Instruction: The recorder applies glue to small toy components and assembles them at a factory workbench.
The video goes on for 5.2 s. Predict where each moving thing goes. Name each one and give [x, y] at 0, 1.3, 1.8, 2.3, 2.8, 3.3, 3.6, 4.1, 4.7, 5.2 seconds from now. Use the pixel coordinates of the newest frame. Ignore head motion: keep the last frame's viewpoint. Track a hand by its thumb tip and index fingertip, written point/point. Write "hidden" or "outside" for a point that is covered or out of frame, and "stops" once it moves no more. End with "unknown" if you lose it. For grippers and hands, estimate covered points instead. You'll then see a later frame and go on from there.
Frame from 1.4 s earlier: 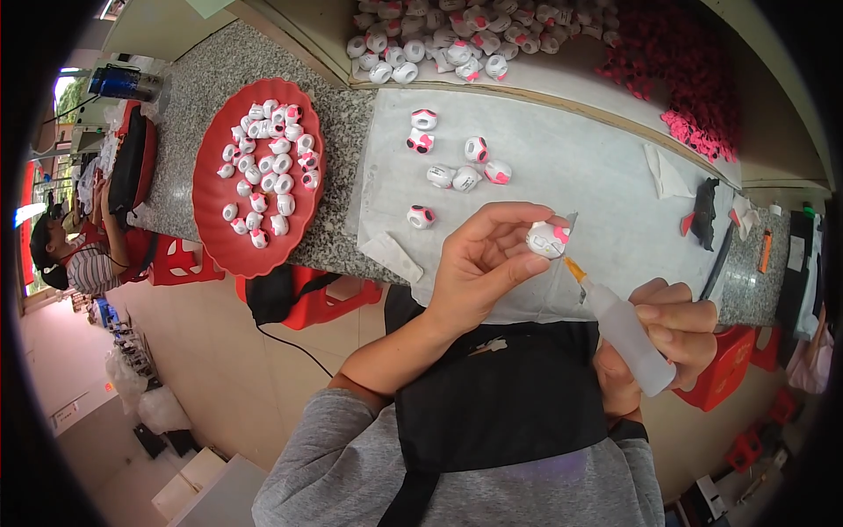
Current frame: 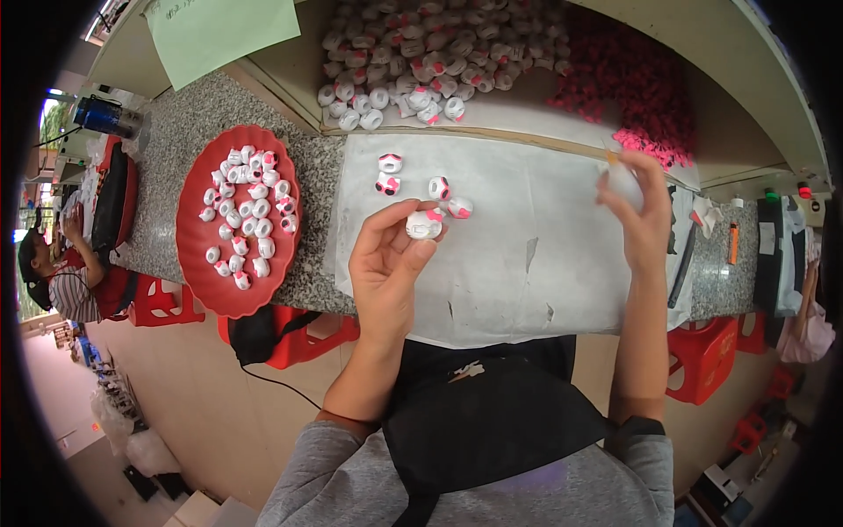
translucent glue bottle with orange nozzle: [623, 184] [590, 247] [575, 266] [569, 276] [558, 282] [566, 290] [562, 288] [572, 252] [610, 260] [608, 261]
white toy cat head with pink bow: [424, 224] [497, 255] [511, 265] [509, 271] [516, 281] [520, 293] [516, 292] [494, 268] [471, 244] [471, 244]
tiny pink toy sunglasses: hidden [535, 243] [515, 275] [510, 281] [518, 290] [524, 300] [520, 300] hidden hidden hidden
left hand: [434, 243]/[416, 201] [501, 280]/[492, 234] [505, 282]/[511, 252] [504, 292]/[505, 250] [505, 300]/[514, 267] [509, 308]/[520, 279] [504, 305]/[513, 283] [472, 260]/[482, 233] [509, 83]/[513, 75] [502, 220]/[504, 192]
right hand: [607, 196]/[625, 169] [545, 250]/[550, 243] [530, 276]/[538, 267] [523, 288]/[539, 256] [510, 299]/[515, 255] [516, 309]/[524, 274] [512, 309]/[521, 272] [538, 258]/[541, 211] [584, 262]/[591, 217] [608, 276]/[616, 231]

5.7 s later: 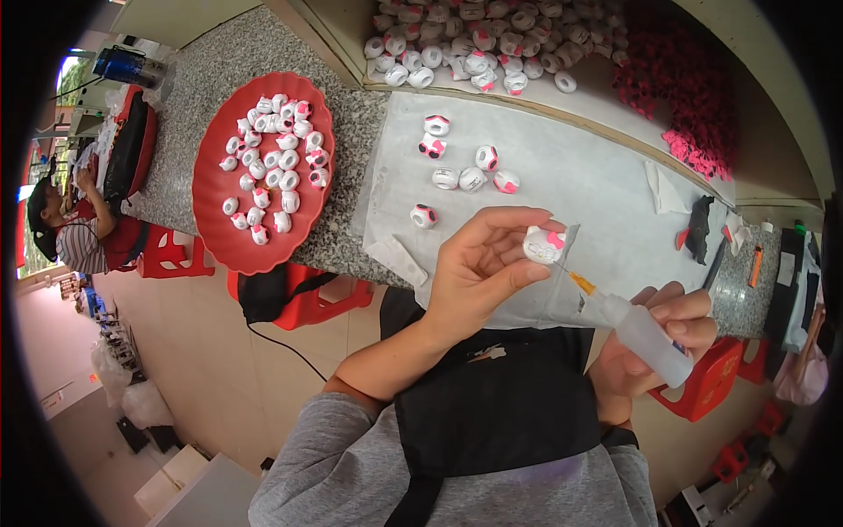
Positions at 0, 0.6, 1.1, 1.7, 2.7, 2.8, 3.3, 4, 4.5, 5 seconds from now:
translucent glue bottle with orange nozzle: [645, 337] [630, 348] [632, 350] [632, 356] [657, 331] [681, 283] [632, 76] [621, 267] [612, 261] [591, 277]
white toy cat head with pink bow: [544, 244] [552, 249] [552, 251] [556, 252] [552, 237] [528, 223] [486, 203] [530, 226] [552, 249] [552, 255]
left hand: [545, 274]/[539, 215] [551, 279]/[548, 223] [552, 283]/[548, 223] [554, 282]/[553, 224] [547, 266]/[552, 217] [530, 252]/[525, 199] [493, 228]/[476, 174] [528, 249]/[522, 203] [536, 264]/[549, 233] [538, 276]/[542, 232]
right hand: [623, 373]/[668, 323] [597, 378]/[654, 344] [602, 379]/[655, 349] [606, 384]/[655, 353] [639, 343]/[679, 315] [663, 282]/[691, 265] [627, 80]/[630, 62] [570, 263]/[580, 248] [566, 260]/[572, 253] [547, 284]/[561, 244]

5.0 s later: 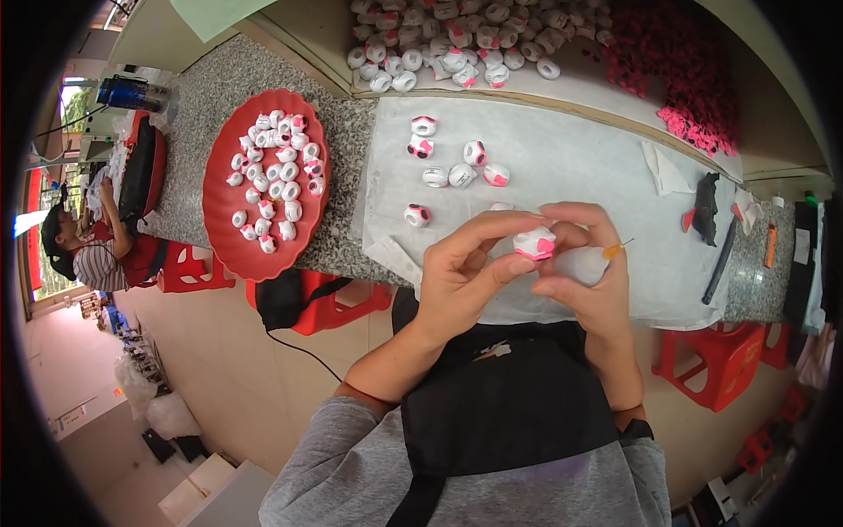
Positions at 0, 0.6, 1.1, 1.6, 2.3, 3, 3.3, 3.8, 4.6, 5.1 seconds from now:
translucent glue bottle with orange nozzle: [582, 265] [595, 256] [593, 257] [590, 233] [585, 244] [640, 265] [653, 259] [679, 278] [607, 341] [618, 344]
white toy cat head with pink bow: [535, 244] [545, 259] [542, 258] [532, 229] [442, 191] [430, 192] [425, 192] [418, 192] stops
white toy cat head with pink bow: [548, 69] [548, 69] [548, 69] [548, 69] [548, 69] [553, 72] [555, 74] [521, 219] [534, 238] [535, 240]
tiny pink toy sunglasses: [537, 256] [548, 268] [545, 267] [535, 234] hidden hidden hidden hidden hidden hidden
left hand: [526, 267]/[527, 222] [534, 279]/[543, 247] [534, 272]/[543, 241] [518, 237]/[532, 215] [446, 209]/[439, 175] [541, 76]/[560, 68] [560, 93]/[574, 81] [517, 238]/[514, 186] [527, 264]/[525, 211] [527, 266]/[528, 213]
right hand: [536, 274]/[548, 232] [546, 276]/[557, 242] [542, 274]/[554, 241] [552, 236]/[544, 224] [543, 235]/[549, 191] [617, 261]/[630, 209] [650, 270]/[658, 238] [663, 289]/[688, 253] [571, 381]/[633, 333] [583, 373]/[642, 337]

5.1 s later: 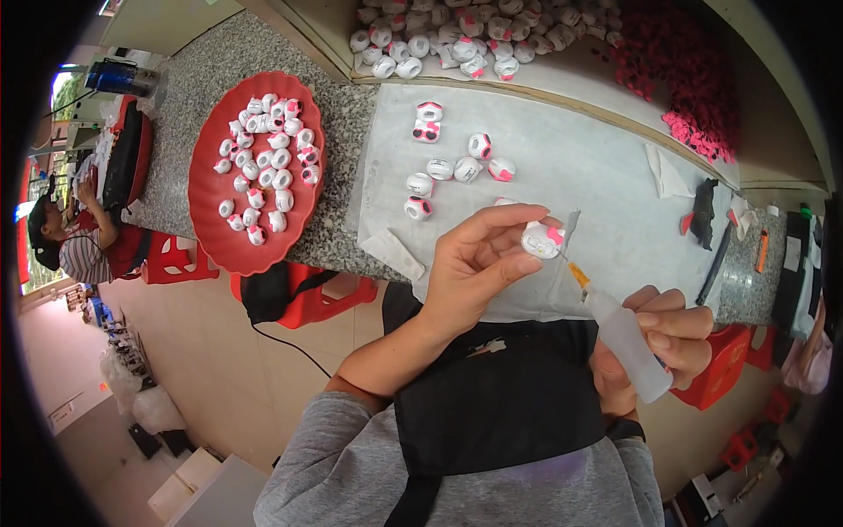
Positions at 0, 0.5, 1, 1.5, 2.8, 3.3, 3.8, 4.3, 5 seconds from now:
translucent glue bottle with orange nozzle: [630, 347] [627, 345] [622, 342] [638, 329] [625, 259] [612, 265] [605, 269] [607, 272] [608, 244]
white toy cat head with pink bow: [543, 238] [548, 240] [547, 244] [546, 237] [556, 239] [553, 246] [559, 269] [563, 274] [559, 232]
tiny pink toy sunglasses: hidden hidden hidden hidden [561, 256] [555, 256] [560, 279] [564, 285] hidden
left hand: [535, 265]/[537, 210] [540, 267]/[542, 210] [546, 274]/[551, 218] [540, 265]/[544, 215] [542, 253]/[555, 219] [551, 271]/[557, 230] [547, 288]/[557, 259] [552, 298]/[561, 264] [553, 248]/[560, 224]
right hand: [595, 375]/[653, 340] [589, 374]/[649, 343] [582, 372]/[645, 339] [596, 345]/[662, 317] [574, 260]/[582, 246] [568, 262]/[585, 242] [554, 289]/[565, 249] [557, 294]/[565, 255] [576, 251]/[576, 205]

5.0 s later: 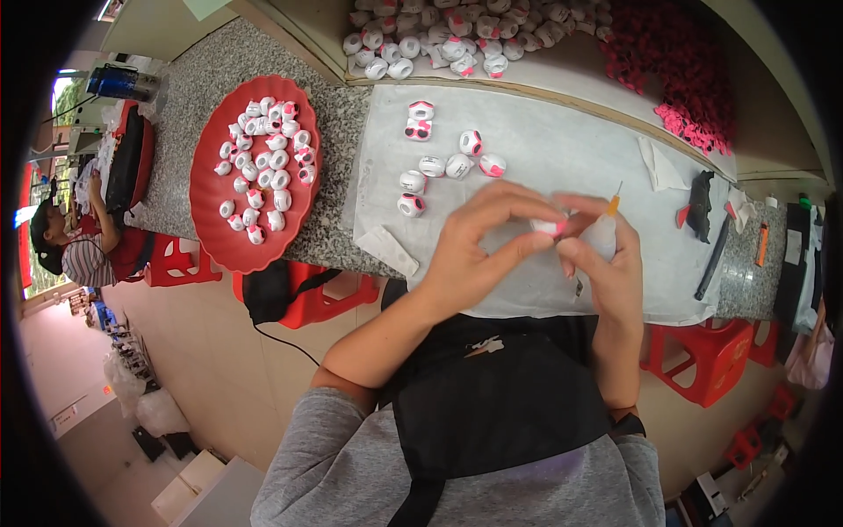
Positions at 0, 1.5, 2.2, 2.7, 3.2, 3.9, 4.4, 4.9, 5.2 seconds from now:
translucent glue bottle with orange nozzle: [599, 237] [663, 288] [615, 327] [618, 329] [615, 333] [609, 331] [664, 242] [620, 72] [647, 87]
white toy cat head with pink bow: [549, 225] [516, 164] stops
white toy cat head with pink bow: hidden [534, 222] [530, 225] [528, 226] [533, 225] [535, 233] [495, 199] [482, 192] [510, 197]
left hand: [543, 241]/[549, 217] [519, 238]/[533, 197] unknown
right hand: [568, 245]/[567, 199] [661, 307]/[685, 266] [563, 353]/[637, 323] [568, 352]/[643, 326] [563, 355]/[640, 327] [557, 353]/[634, 326] [645, 237]/[677, 224] [617, 81]/[615, 60] [628, 88]/[634, 74]

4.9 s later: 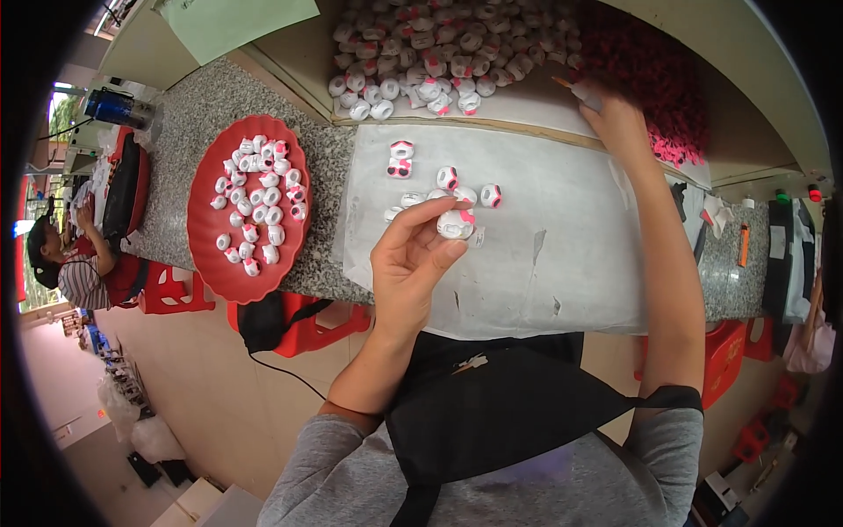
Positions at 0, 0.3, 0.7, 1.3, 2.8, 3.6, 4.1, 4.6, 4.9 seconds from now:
translucent glue bottle with orange nozzle: [589, 95] [615, 107] [592, 127] [585, 268] [563, 283] [565, 288] [563, 273] [610, 280] [609, 276]
white toy cat head with pink bow: [456, 224] [482, 229] [471, 230] [500, 244] [517, 287] [513, 281] [376, 189] [386, 188] [392, 187]
tiny pink toy sunglasses: hidden hidden hidden [528, 268] [517, 297] [511, 291] hidden hidden hidden
left hand: [464, 248]/[450, 200] [484, 250]/[473, 200] [476, 250]/[463, 201] [504, 263]/[500, 224] [513, 303]/[518, 276] [511, 296]/[517, 265] [391, 200]/[385, 174] [530, 56]/[532, 50] [530, 59]/[531, 53]
right hand: [585, 104]/[583, 84] [596, 110]/[602, 96] [590, 132]/[593, 117] [543, 272]/[550, 263] [520, 304]/[526, 272] [519, 296]/[525, 259] [520, 286]/[527, 225] [574, 282]/[577, 240] [579, 279]/[581, 239]

